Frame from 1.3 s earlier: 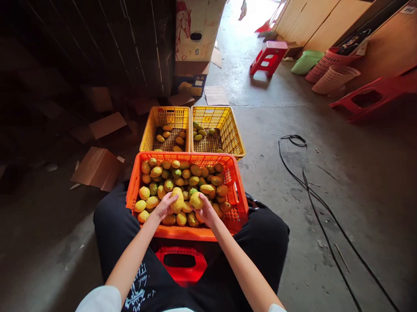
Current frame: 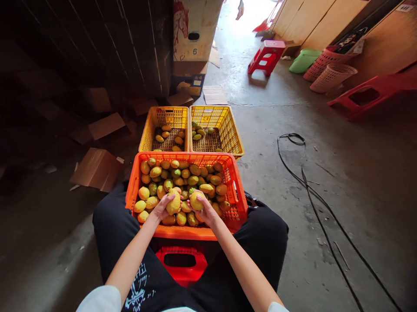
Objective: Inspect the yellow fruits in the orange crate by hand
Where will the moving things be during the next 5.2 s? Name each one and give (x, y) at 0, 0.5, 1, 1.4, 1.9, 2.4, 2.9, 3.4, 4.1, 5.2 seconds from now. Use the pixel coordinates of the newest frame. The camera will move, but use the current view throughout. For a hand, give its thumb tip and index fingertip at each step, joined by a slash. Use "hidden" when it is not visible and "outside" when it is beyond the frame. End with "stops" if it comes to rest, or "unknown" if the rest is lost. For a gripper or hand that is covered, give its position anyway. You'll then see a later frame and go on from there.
left hand: (177, 194)/(180, 188) (173, 188)/(179, 189) (181, 197)/(179, 197) (177, 190)/(180, 193) (179, 193)/(177, 192) (176, 194)/(179, 192) (179, 193)/(177, 191) (174, 192)/(179, 191) (182, 200)/(180, 196) (178, 193)/(178, 192)
right hand: (195, 196)/(196, 192) (201, 191)/(195, 189) (196, 194)/(196, 192) (202, 191)/(196, 186) (197, 194)/(197, 191) (199, 190)/(200, 190) (200, 189)/(197, 190) (197, 192)/(196, 192) stops

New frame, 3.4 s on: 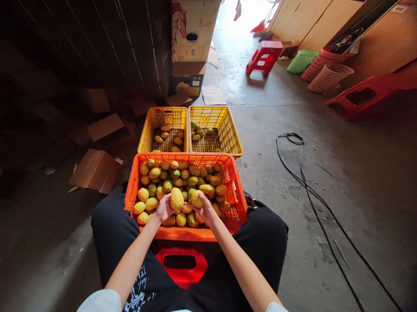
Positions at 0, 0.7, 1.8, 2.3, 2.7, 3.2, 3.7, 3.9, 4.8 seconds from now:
left hand: (173, 193)/(178, 191) (181, 201)/(179, 197) (177, 194)/(178, 193) (177, 192)/(178, 195) unknown

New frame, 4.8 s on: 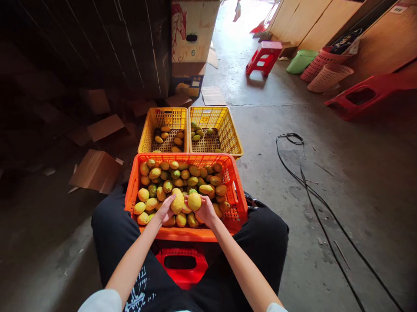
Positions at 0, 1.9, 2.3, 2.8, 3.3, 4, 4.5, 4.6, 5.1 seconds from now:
right hand: (197, 194)/(194, 194) (196, 197)/(191, 193) (193, 195)/(191, 194) (189, 200)/(193, 196) (193, 199)/(192, 193) (193, 198)/(193, 197) (193, 197)/(194, 197) (192, 197)/(194, 197) (189, 197)/(190, 198)

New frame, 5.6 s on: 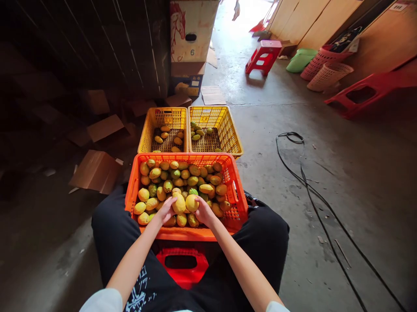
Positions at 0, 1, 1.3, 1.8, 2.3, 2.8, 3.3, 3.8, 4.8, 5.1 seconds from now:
right hand: (193, 198)/(193, 196) (189, 200)/(191, 198) (193, 199)/(192, 196) (191, 197)/(193, 198) (197, 190)/(194, 194) (195, 195)/(195, 195) (196, 194)/(194, 193) (196, 193)/(196, 193) (196, 192)/(194, 193) (192, 197)/(193, 195)

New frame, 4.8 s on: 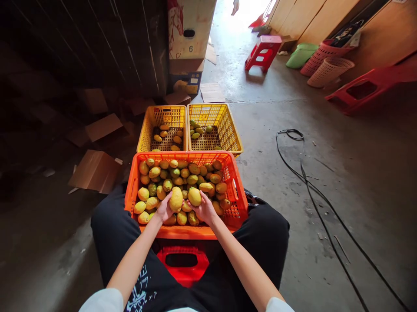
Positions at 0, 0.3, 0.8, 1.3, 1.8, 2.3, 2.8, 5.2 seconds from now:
yellow-green mango: (194, 197) (194, 199) (194, 197) (194, 196) (194, 199) (195, 199) (209, 145) hidden
right hand: (196, 191)/(194, 192) (192, 196)/(193, 194) (199, 192)/(196, 191) (197, 191)/(197, 192) (194, 194)/(194, 191) (198, 193)/(197, 191) (216, 151)/(216, 150) unknown

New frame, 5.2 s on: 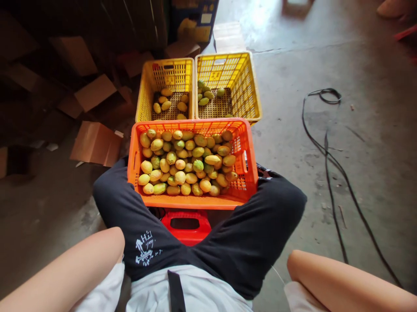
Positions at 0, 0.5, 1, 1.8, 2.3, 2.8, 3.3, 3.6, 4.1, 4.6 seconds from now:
pale greenish-yellow mango: (171, 158) (171, 158) (171, 157) (169, 162) (167, 172) (165, 171) (166, 175) (167, 178) (168, 175) (169, 174)
green mango: (198, 165) (198, 165) (197, 165) (195, 161) (210, 170) (212, 174) (214, 176) (215, 176) (204, 176) (204, 169)

